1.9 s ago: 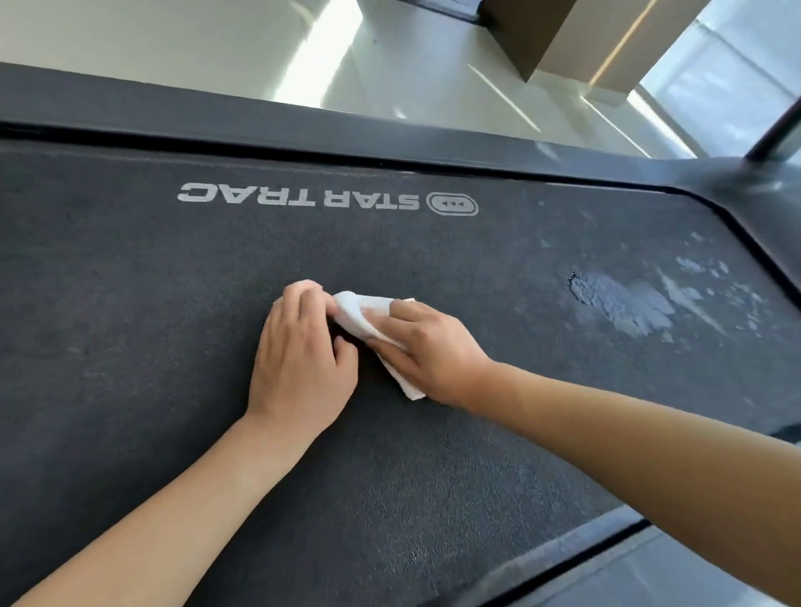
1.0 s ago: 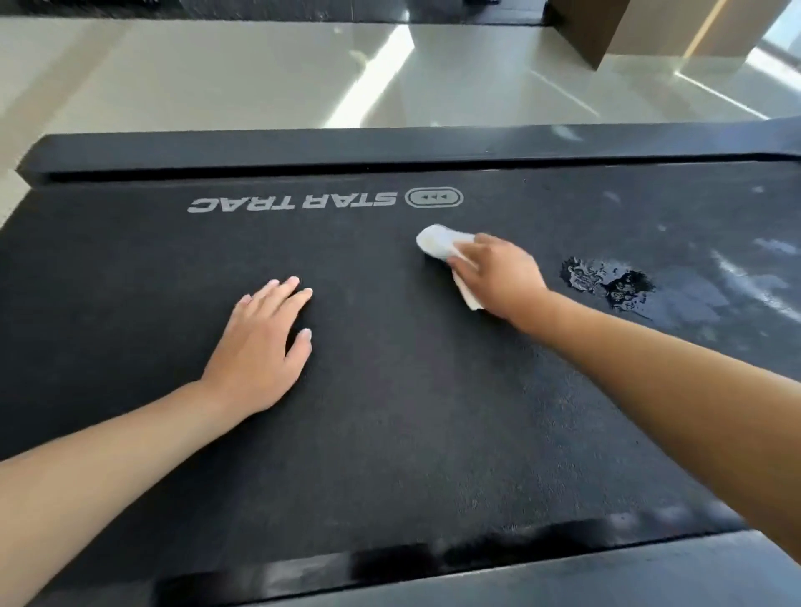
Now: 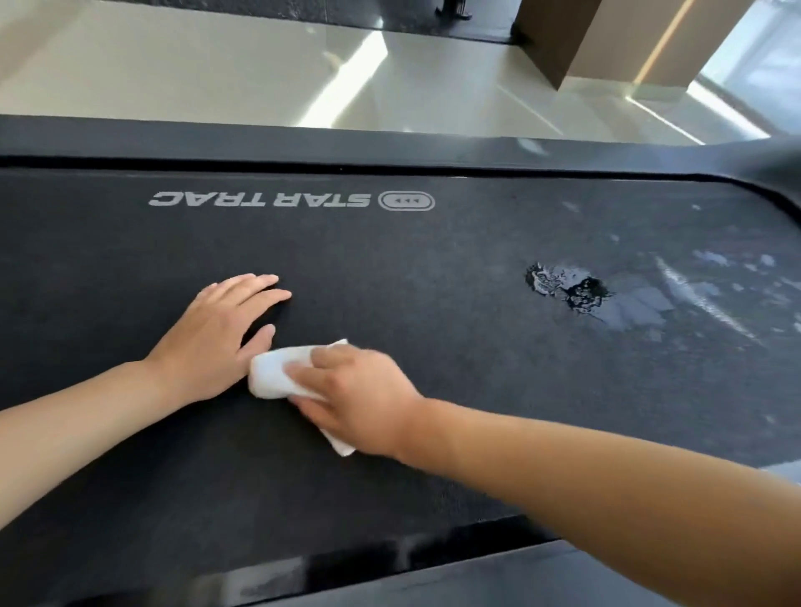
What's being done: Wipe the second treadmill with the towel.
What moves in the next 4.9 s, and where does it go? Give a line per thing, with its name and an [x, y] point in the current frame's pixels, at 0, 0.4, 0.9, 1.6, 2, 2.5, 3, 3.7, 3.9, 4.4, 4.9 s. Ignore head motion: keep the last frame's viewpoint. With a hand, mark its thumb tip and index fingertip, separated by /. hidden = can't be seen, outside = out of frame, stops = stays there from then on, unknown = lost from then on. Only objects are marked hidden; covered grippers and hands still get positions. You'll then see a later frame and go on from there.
white folded towel: [298, 382] [478, 243] [373, 286] [400, 242] [322, 270] [370, 184] [392, 232] [502, 281] [466, 365] [556, 244] [534, 286]
left hand: [269, 327]/[282, 300] [285, 304]/[292, 278] [282, 302]/[291, 280] [276, 300]/[290, 278] [276, 299]/[284, 273] [276, 298]/[284, 274] [260, 304]/[276, 289] [402, 319]/[417, 299] [428, 310]/[441, 293] [432, 311]/[444, 291] [419, 306]/[432, 289]
right hand: [299, 393]/[302, 374] [476, 241]/[486, 258] [373, 290]/[382, 289] [401, 245]/[413, 253] [326, 274]/[335, 272] [381, 203]/[384, 197] [390, 235]/[406, 245] [502, 285]/[511, 289] [462, 378]/[461, 363] [554, 244]/[563, 257] [533, 289]/[530, 298]

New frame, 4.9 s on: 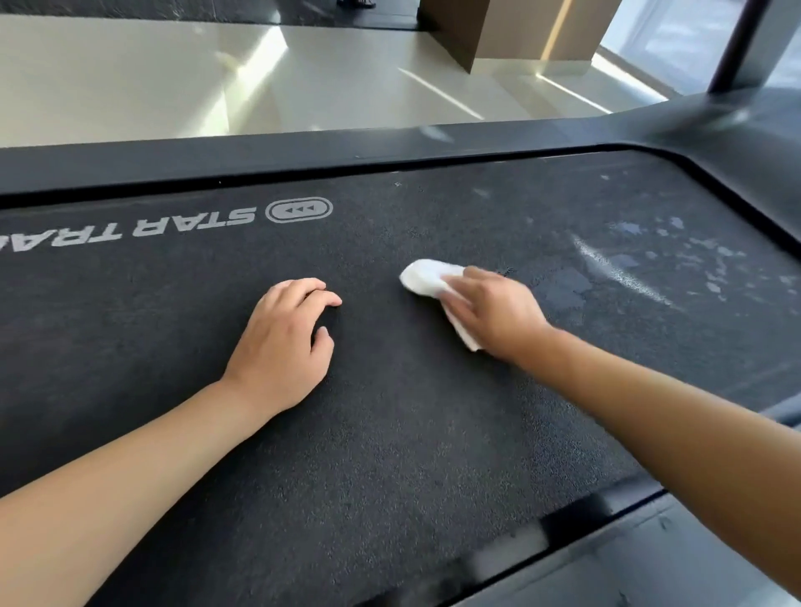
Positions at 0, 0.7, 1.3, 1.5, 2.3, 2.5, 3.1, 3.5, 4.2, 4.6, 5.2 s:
white folded towel: [442, 289] [476, 261] [427, 306] [519, 260] [360, 277] [311, 322] [232, 240] [445, 180] [400, 212] [263, 356] [225, 427]
left hand: [316, 332]/[332, 308] [295, 341]/[315, 311] [311, 340]/[317, 315] [311, 340]/[318, 314] [254, 308]/[263, 284] [231, 290]/[236, 266] [217, 295]/[211, 264] [216, 294]/[210, 267] [212, 298]/[209, 275] [185, 362]/[208, 324] [166, 385]/[194, 350]
right hand: [439, 292]/[441, 302] [474, 254]/[477, 277] [431, 308]/[426, 303] [519, 259]/[534, 285] [362, 283]/[375, 291] [319, 333]/[324, 328] [237, 244]/[252, 252] [452, 192]/[453, 193] [409, 225]/[412, 220] [268, 363]/[279, 351] [232, 439]/[232, 416]

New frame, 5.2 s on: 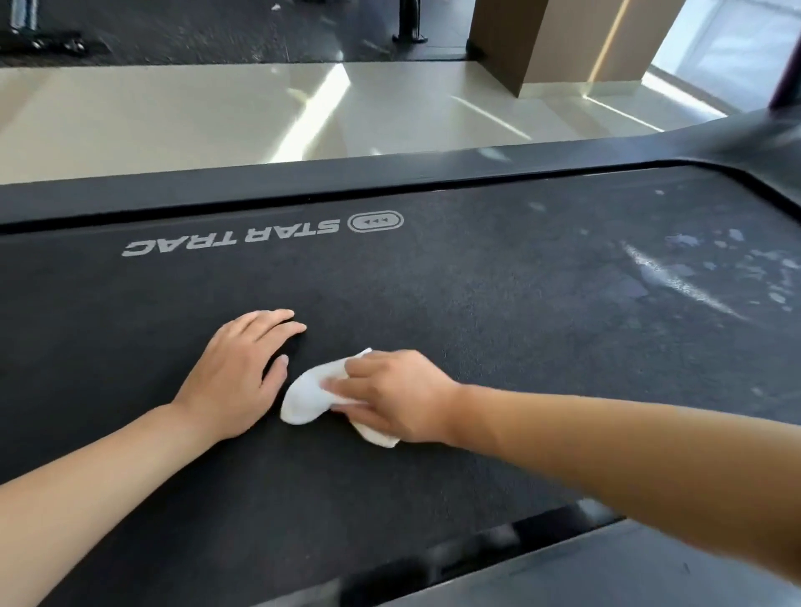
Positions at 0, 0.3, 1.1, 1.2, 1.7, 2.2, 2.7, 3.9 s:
white folded towel: [330, 392] [438, 248] [278, 350] [257, 390] [276, 424] [461, 268] [527, 244] [396, 322]
left hand: [282, 357]/[298, 332] [269, 373]/[284, 343] [219, 370]/[237, 344] [216, 372]/[237, 344] [222, 374]/[239, 345] [279, 357]/[290, 328] [355, 326]/[361, 305] [326, 289]/[331, 270]
right hand: [338, 400]/[333, 385] [441, 252]/[451, 261] [283, 361]/[293, 351] [252, 412]/[261, 397] [280, 434]/[282, 416] [467, 277]/[477, 280] [531, 247]/[548, 259] [400, 326]/[418, 323]

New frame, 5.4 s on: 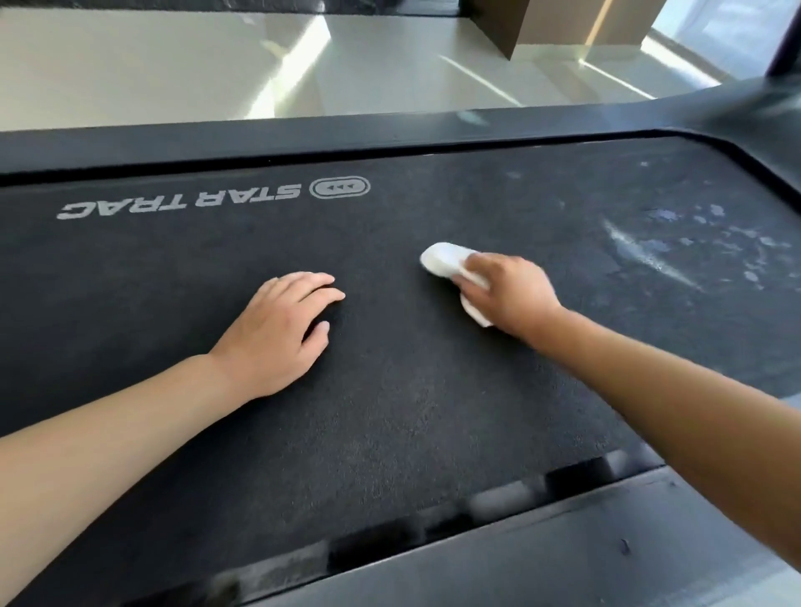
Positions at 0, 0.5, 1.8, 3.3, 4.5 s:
white folded towel: [458, 273] [377, 446] [451, 400] [429, 226] [275, 186]
left hand: [321, 326]/[333, 304] [325, 333]/[337, 307] [383, 343]/[393, 311] [193, 321]/[201, 285] [196, 271]/[202, 252]
right hand: [459, 274]/[476, 283] [382, 467]/[379, 443] [456, 418]/[447, 395] [432, 238]/[446, 248] [278, 193]/[299, 199]

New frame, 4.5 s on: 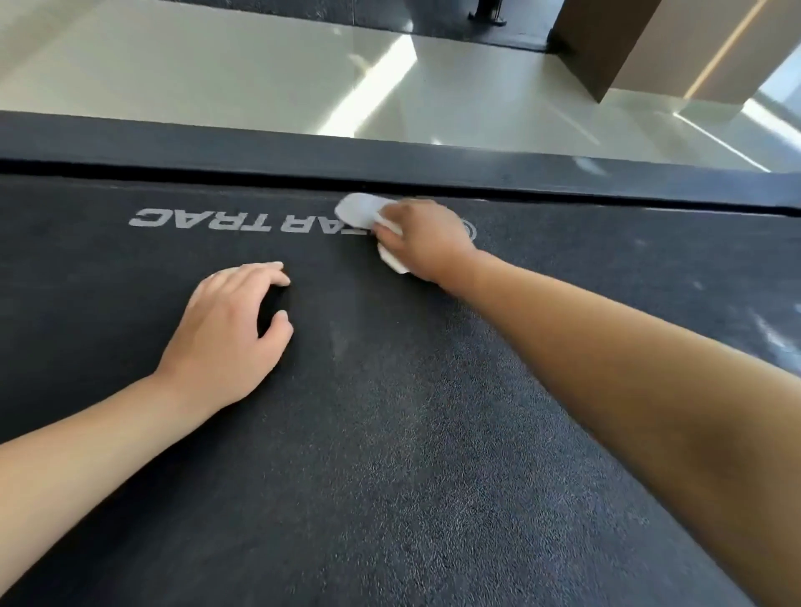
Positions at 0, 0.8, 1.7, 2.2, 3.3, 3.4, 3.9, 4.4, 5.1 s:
white folded towel: [376, 221] [348, 371] [483, 420] [519, 520] [589, 336] [502, 372] [586, 361] [445, 477] [530, 513]
left hand: [278, 316]/[285, 290] [262, 360]/[271, 322] [333, 427]/[348, 365] [411, 417]/[422, 369] [406, 429]/[415, 376] [373, 431]/[387, 377] [354, 397]/[370, 354] [424, 383]/[441, 358] [463, 416]/[475, 374]
right hand: [378, 231]/[398, 239] [354, 389]/[363, 378] [498, 445]/[491, 413] [519, 561]/[544, 533] [590, 345]/[606, 359] [504, 380]/[533, 391] [587, 369]/[613, 380] [441, 488]/[473, 508] [531, 529]/[557, 524]

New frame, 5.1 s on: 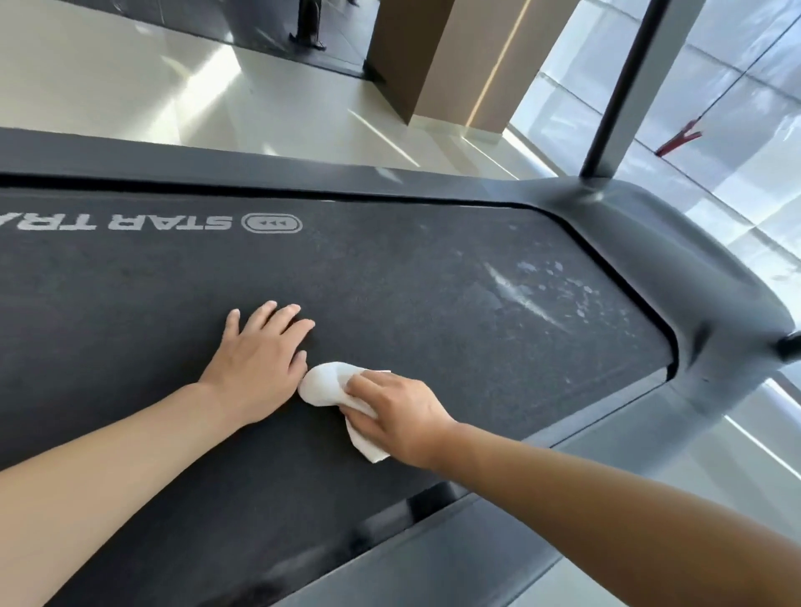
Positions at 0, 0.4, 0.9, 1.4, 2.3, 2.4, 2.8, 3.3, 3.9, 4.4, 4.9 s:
white folded towel: [347, 398] [498, 321] [492, 274] [461, 274] [365, 206] [310, 223] [429, 197] [380, 223] [374, 256] [441, 261] [432, 301]
left hand: [300, 354]/[307, 324] [402, 356]/[394, 336] [421, 334]/[413, 313] [412, 329]/[396, 311] [376, 289]/[363, 271] [374, 287]/[360, 275] [369, 288]/[357, 275] [373, 288]/[358, 275] [368, 292]/[360, 275] [372, 308]/[364, 273] [377, 323]/[372, 291]
right hand: [347, 406]/[364, 401] [499, 324]/[508, 328] [493, 281]/[497, 289] [464, 277]/[467, 283] [371, 219]/[367, 216] [323, 230]/[324, 235] [436, 205]/[433, 206] [386, 229]/[388, 235] [379, 263]/[387, 265] [442, 269]/[454, 277] [435, 306]/[439, 295]

